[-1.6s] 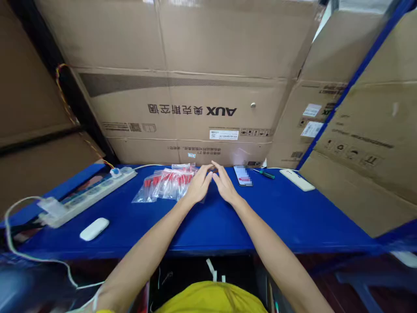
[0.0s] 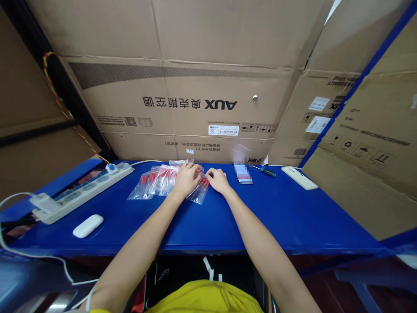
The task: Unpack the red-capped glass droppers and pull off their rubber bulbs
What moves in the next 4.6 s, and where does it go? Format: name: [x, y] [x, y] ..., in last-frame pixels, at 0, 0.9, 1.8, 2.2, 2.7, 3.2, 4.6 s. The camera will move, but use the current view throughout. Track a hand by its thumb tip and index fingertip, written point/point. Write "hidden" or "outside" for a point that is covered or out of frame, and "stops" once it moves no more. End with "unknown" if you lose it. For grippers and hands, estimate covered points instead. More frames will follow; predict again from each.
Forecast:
clear zip bag: [198, 190] [206, 168] [205, 172] [207, 170] [210, 160] [199, 162] [200, 170]
bunch of red-capped glass droppers: [202, 185] [208, 171] [206, 171] [209, 172] [211, 164] [201, 168] [206, 176]
left hand: [200, 173]/[202, 170] [207, 169]/[207, 173] [202, 168]/[202, 174] [206, 169]/[206, 173] [201, 161]/[205, 168] [199, 160]/[199, 153] [198, 163]/[205, 162]
right hand: [204, 174]/[204, 175] [215, 165]/[212, 166] [213, 167]/[214, 171] [217, 173]/[208, 168] [214, 166]/[213, 158] [203, 174]/[203, 169] [205, 180]/[205, 179]

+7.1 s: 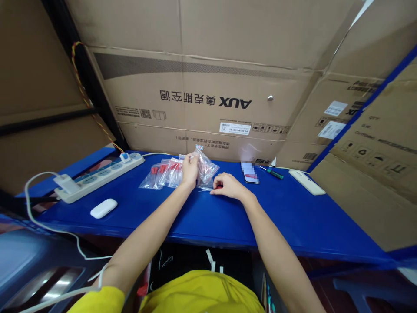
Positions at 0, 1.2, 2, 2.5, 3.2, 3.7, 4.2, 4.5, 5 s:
clear zip bag: hidden [212, 172] [215, 162] [216, 171] [213, 175] [213, 178] [212, 181] [220, 166] [231, 160]
right hand: [210, 194]/[215, 190] [228, 159]/[223, 166] [229, 160]/[231, 162] [220, 166]/[223, 164] [218, 167]/[220, 170] [220, 165]/[221, 167] [219, 167]/[219, 165] [230, 159]/[230, 162] [238, 157]/[238, 160]

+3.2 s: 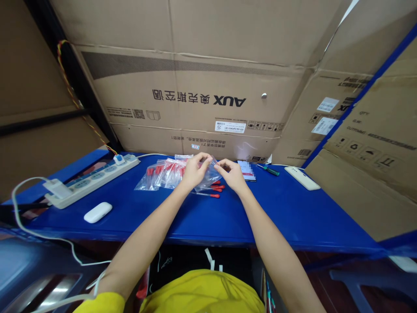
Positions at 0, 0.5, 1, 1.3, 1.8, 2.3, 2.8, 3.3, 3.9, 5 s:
clear zip bag: [208, 175] [208, 177] [208, 181] [216, 165] [227, 159] [223, 165] [193, 204] [163, 207] [149, 209] [149, 209]
clear zip bag: hidden hidden hidden hidden [185, 162] [186, 163] [186, 145] [171, 147] [206, 164] [206, 169]
bunch of red-capped glass droppers: hidden hidden hidden hidden hidden hidden [188, 140] [169, 143] [206, 169] [208, 172]
left hand: [212, 158]/[212, 163] [215, 162]/[212, 166] [214, 161]/[212, 164] [199, 159]/[199, 158] [199, 168]/[194, 162] [196, 164]/[198, 158] [178, 141]/[172, 135] [174, 137]/[173, 138] [201, 161]/[211, 153] [209, 163]/[208, 170]
right hand: [214, 167]/[216, 169] [216, 164]/[217, 166] [215, 166]/[215, 165] [226, 158]/[226, 161] [233, 156]/[234, 158] [235, 155]/[235, 159] [196, 185]/[198, 187] [165, 193]/[169, 191] [214, 162]/[212, 162] [211, 167]/[210, 168]

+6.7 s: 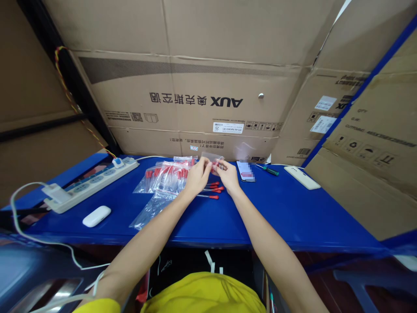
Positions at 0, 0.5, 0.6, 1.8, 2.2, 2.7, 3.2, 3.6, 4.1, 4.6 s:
clear zip bag: [211, 163] [204, 158] [204, 157] [203, 158] [206, 160] [204, 159] [180, 160] [188, 158] [194, 158] [205, 161]
bunch of red-capped glass droppers: [212, 167] [206, 163] [205, 164] [208, 173] [209, 174] [210, 172] [212, 174] [212, 179] [208, 181] [218, 178]
left hand: [210, 163]/[209, 166] [200, 155]/[205, 160] [200, 155]/[203, 163] [209, 159]/[208, 154] [210, 163]/[211, 157] [207, 159]/[206, 153] [177, 149]/[176, 148] [186, 150]/[185, 153] [193, 153]/[191, 154] [203, 158]/[198, 157]
right hand: [212, 165]/[214, 160] [209, 165]/[209, 162] [209, 166]/[209, 164] [205, 171]/[205, 173] [204, 172]/[205, 174] [207, 168]/[208, 170] [216, 179]/[217, 179] [213, 181]/[212, 179] [214, 173]/[210, 173] [222, 163]/[221, 165]

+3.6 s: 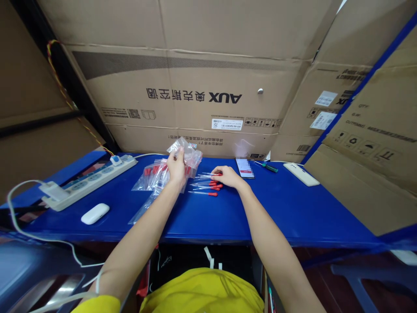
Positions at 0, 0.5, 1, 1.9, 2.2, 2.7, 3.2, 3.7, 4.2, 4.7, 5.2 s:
clear zip bag: [186, 156] [192, 155] [203, 158] [207, 175] [202, 180] [194, 181] [181, 193] [166, 206] [152, 210] [158, 209] [137, 208]
clear zip bag with red-capped droppers: hidden hidden hidden hidden hidden [199, 158] [199, 158] [199, 158] [199, 158] [187, 159] [191, 160]
left hand: [184, 147]/[183, 151] [192, 150]/[189, 151] [201, 155]/[197, 154] [212, 162]/[211, 162] [210, 161]/[208, 166] [195, 161]/[191, 165] [185, 175]/[180, 178] [174, 187]/[166, 191] [160, 187]/[155, 187] [177, 191]/[171, 183] [171, 193]/[163, 180]
right hand: [212, 178]/[211, 176] [213, 170]/[209, 170] [221, 160]/[220, 162] [216, 163]/[215, 165] [211, 164]/[214, 161] [199, 171]/[203, 176] [190, 180]/[193, 181] [175, 195]/[181, 194] [182, 183]/[181, 183] [187, 165]/[187, 163] [197, 154]/[197, 154]

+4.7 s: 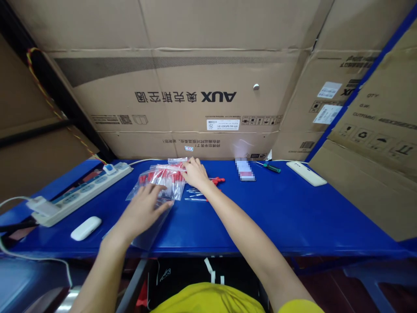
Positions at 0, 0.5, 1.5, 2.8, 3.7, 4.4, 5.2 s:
clear zip bag: [149, 223] [124, 224] stops
clear zip bag with red-capped droppers: [179, 166] [181, 169] [196, 166] [203, 164] [198, 154] [193, 155] [191, 156]
left hand: [171, 200]/[166, 191] [165, 203]/[157, 189] [205, 160]/[205, 165] [203, 158]/[203, 162] [196, 151]/[208, 157] [194, 150]/[201, 150] [192, 148]/[200, 146]
right hand: [182, 171]/[182, 168] [191, 158]/[191, 158] [205, 163]/[208, 167] [216, 164]/[206, 158] [209, 157]/[208, 153] [203, 162]/[201, 163] [197, 168]/[202, 170]

